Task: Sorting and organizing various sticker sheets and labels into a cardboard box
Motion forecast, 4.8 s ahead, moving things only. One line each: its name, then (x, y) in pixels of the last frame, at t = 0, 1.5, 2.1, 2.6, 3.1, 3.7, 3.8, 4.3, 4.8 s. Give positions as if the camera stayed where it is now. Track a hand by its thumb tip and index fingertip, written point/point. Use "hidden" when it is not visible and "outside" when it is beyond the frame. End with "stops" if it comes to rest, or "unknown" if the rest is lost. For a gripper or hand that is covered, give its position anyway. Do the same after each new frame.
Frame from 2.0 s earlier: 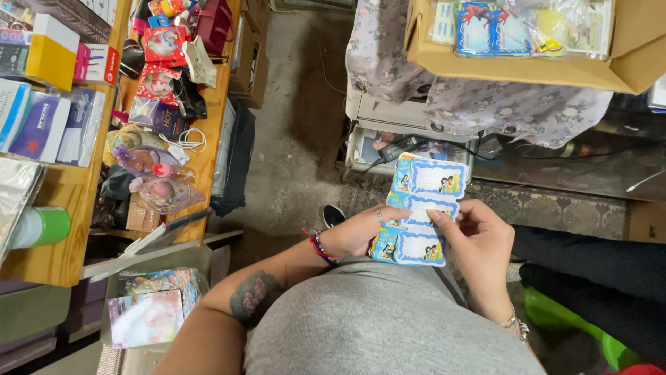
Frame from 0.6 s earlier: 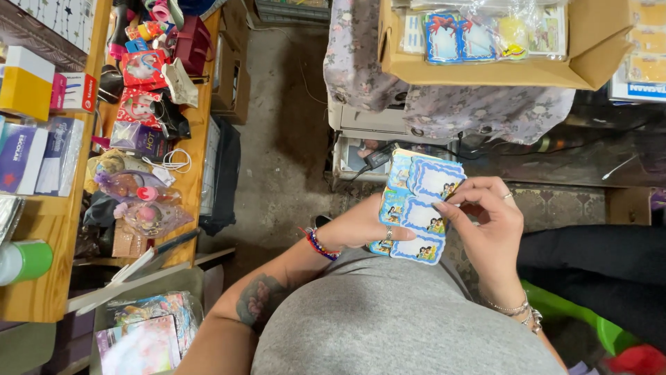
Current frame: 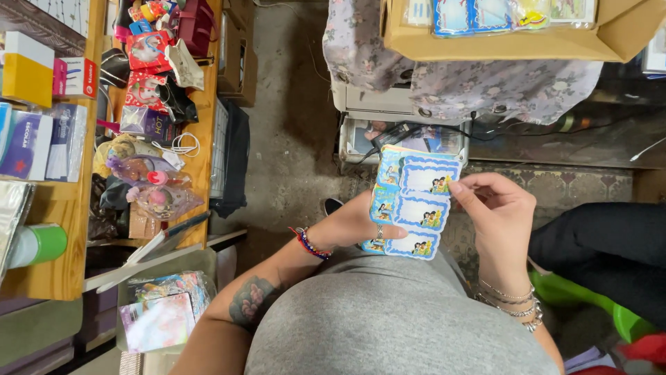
stack of cartoon sticker label sheets: (413, 203) (414, 197) (415, 204) (415, 214) (415, 217) (407, 218) (408, 219) (419, 220) (419, 214)
left hand: (416, 237)/(422, 208) (409, 222)/(422, 198) (407, 223)/(420, 201) (407, 231)/(419, 209) (406, 234)/(414, 189) (406, 238)/(397, 179) (408, 240)/(399, 182) (425, 240)/(406, 169) (409, 227)/(407, 185)
right hand: (448, 182)/(460, 178) (462, 202)/(465, 201) (523, 201)/(525, 187) (468, 211)/(466, 206) (453, 219)/(439, 209) (477, 215)/(471, 214) (487, 212)/(481, 211) (449, 214)/(440, 207) (435, 226)/(443, 228)

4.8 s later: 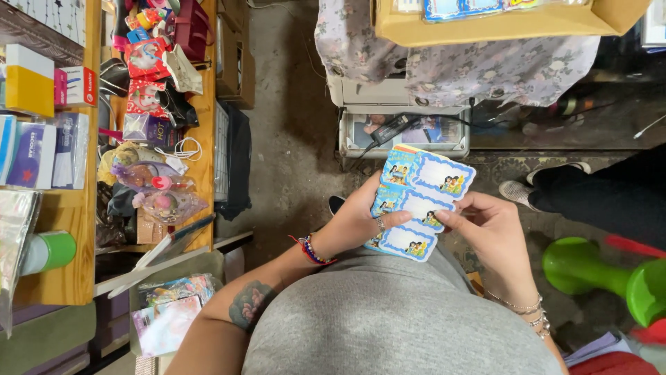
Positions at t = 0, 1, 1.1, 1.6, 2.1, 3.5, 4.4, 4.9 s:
stack of cartoon sticker label sheets: (419, 202) (410, 203) (409, 204) (408, 204) (400, 204) (397, 202) (398, 210) (395, 211)
left hand: (410, 216)/(407, 174) (403, 222)/(405, 171) (400, 218)/(402, 171) (391, 205)/(397, 170) (385, 211)/(384, 175) (389, 200)/(380, 166) (383, 198)/(386, 162) (377, 196)/(381, 163)
right hand: (436, 213)/(445, 215) (431, 212)/(437, 212) (429, 213)/(435, 214) (429, 214)/(434, 214) (440, 214)/(440, 210) (418, 211)/(425, 211) (422, 214)/(427, 218) (420, 215)/(423, 219)

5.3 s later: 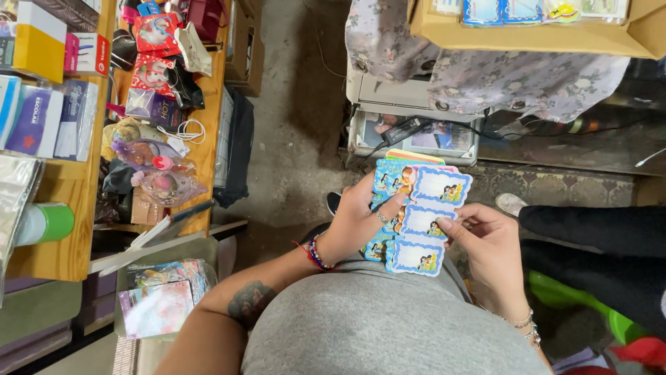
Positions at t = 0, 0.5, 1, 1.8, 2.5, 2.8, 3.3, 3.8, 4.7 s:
stack of cartoon sticker label sheets: (414, 213) (403, 207) (408, 210) (430, 194) (423, 197) (424, 192) (425, 196) (441, 202) (444, 197)
left hand: (401, 195)/(401, 166) (406, 196)/(400, 175) (407, 191)/(402, 165) (405, 170)/(426, 150) (433, 202)/(437, 191) (435, 187)/(438, 185) (417, 194)/(418, 175) (434, 184)/(435, 173) (431, 203)/(448, 212)
right hand: (440, 220)/(447, 217) (468, 204)/(470, 202) (452, 203)/(454, 181) (445, 192)/(456, 166) (444, 199)/(460, 192) (458, 188)/(470, 186) (534, 180)/(540, 169) (478, 193)/(469, 186) (449, 200)/(473, 175)

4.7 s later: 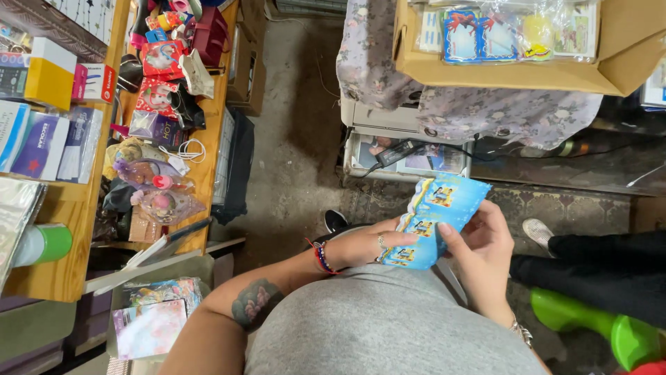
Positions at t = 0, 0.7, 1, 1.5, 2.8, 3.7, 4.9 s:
stack of cartoon sticker label sheets: (431, 221) (418, 217) (407, 214) (399, 214) (403, 226) (407, 226) (410, 228)
left hand: (417, 228)/(435, 236) (416, 231)/(425, 212) (405, 231)/(411, 207) (395, 226)/(396, 197) (392, 227)/(397, 193) (382, 216)/(378, 170) (399, 233)/(387, 232)
right hand: (436, 225)/(458, 200) (425, 220)/(444, 209) (418, 220)/(433, 223) (415, 215)/(425, 205) (420, 219)/(427, 218) (425, 223)/(433, 220) (428, 235)/(438, 228)

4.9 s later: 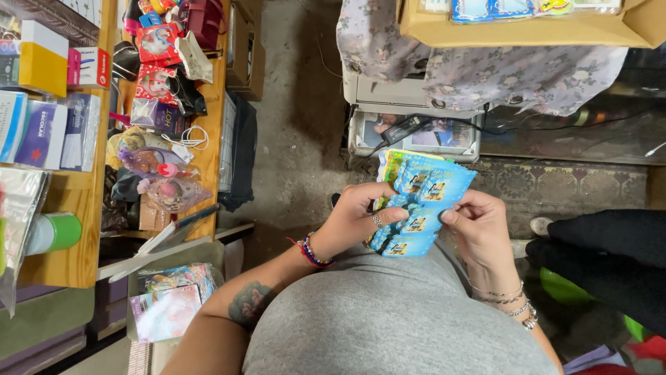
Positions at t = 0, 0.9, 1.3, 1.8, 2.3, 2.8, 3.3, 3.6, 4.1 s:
left hand: (408, 209)/(396, 209) (402, 202)/(398, 199) (402, 214)/(395, 206) (399, 211)/(399, 206) (402, 218)/(398, 204) (403, 225)/(408, 205) (408, 224)/(407, 217) (401, 211)/(397, 209) (405, 225)/(405, 213)
right hand: (438, 212)/(448, 204) (428, 206)/(437, 200) (434, 202)/(440, 193) (438, 200)/(445, 189) (437, 204)/(443, 194) (441, 209)/(446, 200) stops

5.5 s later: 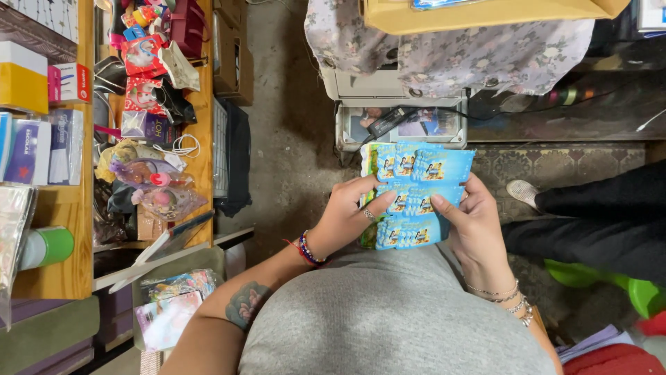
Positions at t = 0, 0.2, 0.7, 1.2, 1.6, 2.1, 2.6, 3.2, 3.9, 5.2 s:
stack of cartoon sticker label sheets: (413, 195) (410, 195) (406, 192) (407, 189) (399, 192) (344, 173) (342, 183) (352, 200) (359, 216) (488, 163)
left hand: (390, 196)/(390, 187) (388, 200)/(392, 187) (385, 191)/(379, 191) (376, 184)/(374, 198) (383, 194)/(381, 197) (309, 174)/(318, 168) (329, 187)/(333, 183) (309, 193)/(329, 138) (339, 204)/(358, 157) outside
right hand: (428, 189)/(439, 173) (427, 191)/(434, 178) (423, 187)/(430, 176) (432, 182)/(446, 169) (418, 198)/(420, 180) (404, 154)/(406, 136) (372, 167)/(363, 148) (363, 197)/(362, 163) (362, 219)/(365, 182) (494, 174)/(505, 147)

